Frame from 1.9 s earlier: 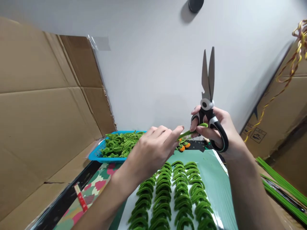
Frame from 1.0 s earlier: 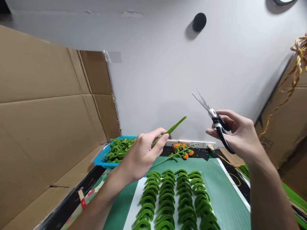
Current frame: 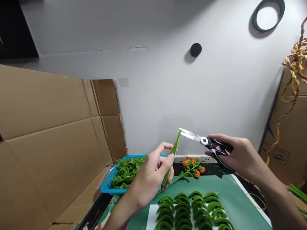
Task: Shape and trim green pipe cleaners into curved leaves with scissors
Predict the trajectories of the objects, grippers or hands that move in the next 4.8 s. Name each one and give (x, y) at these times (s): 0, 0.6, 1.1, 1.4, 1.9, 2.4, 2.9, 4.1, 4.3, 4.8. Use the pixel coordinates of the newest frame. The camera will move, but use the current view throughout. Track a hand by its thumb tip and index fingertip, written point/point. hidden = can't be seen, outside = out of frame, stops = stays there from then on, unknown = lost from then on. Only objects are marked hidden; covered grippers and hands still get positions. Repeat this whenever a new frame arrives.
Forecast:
black and white scissors: (204, 141) (193, 144) (192, 147) (194, 145) (194, 144) (193, 150) (194, 149) (188, 151) stops
folded green pipe cleaner: (173, 155) (166, 164) (161, 168) (162, 167) (160, 168) (157, 167) (157, 166) (155, 162) stops
left hand: (177, 154)/(176, 150) (173, 150)/(173, 148) (169, 142)/(167, 148) (170, 144)/(168, 148) (169, 142)/(168, 145) (171, 145)/(168, 144) (171, 147)/(171, 144) (170, 142)/(164, 149) (170, 142)/(164, 149) (171, 143)/(166, 151)
right hand: (208, 150)/(207, 140) (212, 151)/(198, 140) (210, 155)/(196, 145) (213, 154)/(198, 142) (212, 151)/(199, 140) (205, 154)/(197, 145) (206, 154)/(197, 142) (211, 157)/(192, 148) (211, 158)/(192, 148) (214, 160)/(194, 150)

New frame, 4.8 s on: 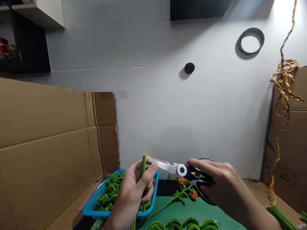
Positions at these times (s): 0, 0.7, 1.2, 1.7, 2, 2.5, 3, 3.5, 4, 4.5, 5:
black and white scissors: (182, 170) (184, 169) (187, 167) (191, 167) (194, 164) (201, 162) (197, 163) stops
folded green pipe cleaner: (141, 182) (143, 183) (148, 180) (152, 181) (152, 181) (155, 184) (155, 186) (157, 184) stops
left hand: (159, 160)/(156, 168) (159, 161)/(158, 167) (164, 161)/(162, 168) (170, 164)/(164, 168) (169, 163)/(167, 165) (164, 163)/(164, 171) (165, 163)/(164, 164) (168, 166)/(165, 165) (165, 162)/(170, 159) (163, 161)/(166, 159) (163, 162)/(164, 159)
right hand: (208, 181)/(187, 168) (209, 179)/(189, 167) (209, 178)/(191, 165) (204, 175)/(195, 166) (209, 173)/(199, 164) (211, 173)/(204, 159) (205, 174)/(199, 159) (215, 175)/(198, 161) (217, 175)/(199, 159) stops

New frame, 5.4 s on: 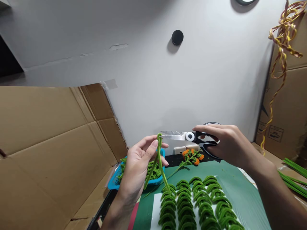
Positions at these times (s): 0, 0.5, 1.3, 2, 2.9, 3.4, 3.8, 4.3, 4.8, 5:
folded green pipe cleaner: (158, 158) (157, 158) (153, 163) (161, 164) (162, 162) (164, 164) (163, 157) (163, 161) (161, 161) (168, 161)
left hand: (160, 140)/(161, 139) (160, 141)/(159, 139) (160, 142)/(155, 139) (168, 145)/(164, 143) (167, 143)/(165, 144) (170, 146)/(168, 146) (163, 142)/(170, 148) (161, 146)/(171, 159) (161, 146)/(168, 158) (167, 148)/(173, 155)
right hand: (211, 141)/(193, 132) (211, 140)/(193, 132) (208, 143)/(192, 134) (209, 139)/(192, 131) (205, 138)/(189, 127) (209, 139)/(190, 131) (213, 138)/(194, 127) stops

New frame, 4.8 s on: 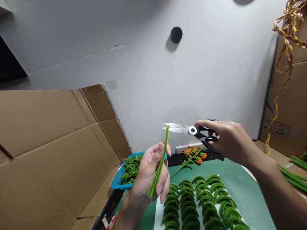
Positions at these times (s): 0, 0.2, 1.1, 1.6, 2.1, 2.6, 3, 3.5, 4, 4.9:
black and white scissors: (193, 130) (193, 130) (194, 129) (192, 133) (190, 135) (188, 139) (189, 138) (188, 140) (189, 138) (189, 137)
folded green pipe cleaner: (162, 161) (169, 161) (180, 156) (167, 142) (162, 136) (165, 136) (168, 138) (168, 137) (167, 138) (153, 131)
left hand: (161, 146)/(169, 158) (167, 147)/(175, 155) (191, 174)/(189, 172) (173, 151)/(174, 155) (169, 147)/(172, 149) (167, 144)/(171, 149) (171, 147)/(175, 150) (169, 145)/(173, 149) (168, 146)/(169, 149) (153, 142)/(158, 144)
right hand: (214, 137)/(196, 127) (214, 136)/(197, 126) (213, 135)/(197, 125) (199, 141)/(193, 127) (195, 146)/(191, 133) (194, 146)/(189, 138) (201, 144)/(190, 139) (207, 143)/(189, 139) (202, 141)/(190, 138) (211, 141)/(192, 135)

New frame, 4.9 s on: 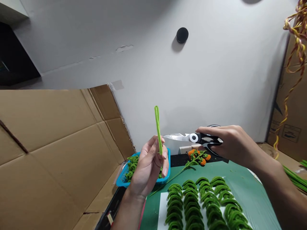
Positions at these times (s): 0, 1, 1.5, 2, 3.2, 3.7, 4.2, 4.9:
black and white scissors: (194, 137) (198, 132) (199, 132) (197, 138) (243, 166) (256, 163) (240, 163) (229, 166)
folded green pipe cleaner: (158, 130) (165, 126) (168, 125) (167, 128) (141, 184) (137, 200) (162, 192) (194, 182)
left hand: (158, 141)/(163, 143) (166, 140)/(171, 141) (169, 141)/(171, 145) (165, 140)/(166, 142) (156, 184)/(156, 182) (152, 185)/(157, 189) unknown
right hand: (216, 142)/(197, 135) (206, 138)/(201, 130) (205, 139)/(202, 130) (211, 141)/(199, 135) (258, 180)/(247, 164) (267, 176)/(262, 163) (248, 173)/(245, 162) (240, 176)/(231, 160)

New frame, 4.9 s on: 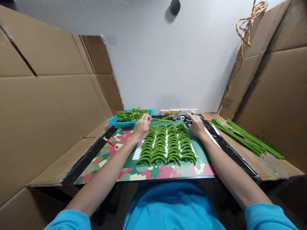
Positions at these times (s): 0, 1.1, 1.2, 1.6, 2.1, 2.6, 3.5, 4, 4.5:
left hand: (152, 119)/(151, 121) (149, 121)/(152, 119) (148, 121)/(150, 118) (150, 121)/(153, 120) (150, 122)/(154, 121) (155, 126)/(158, 123) (155, 124)/(157, 122) (156, 124)/(158, 123) (158, 125)/(158, 126)

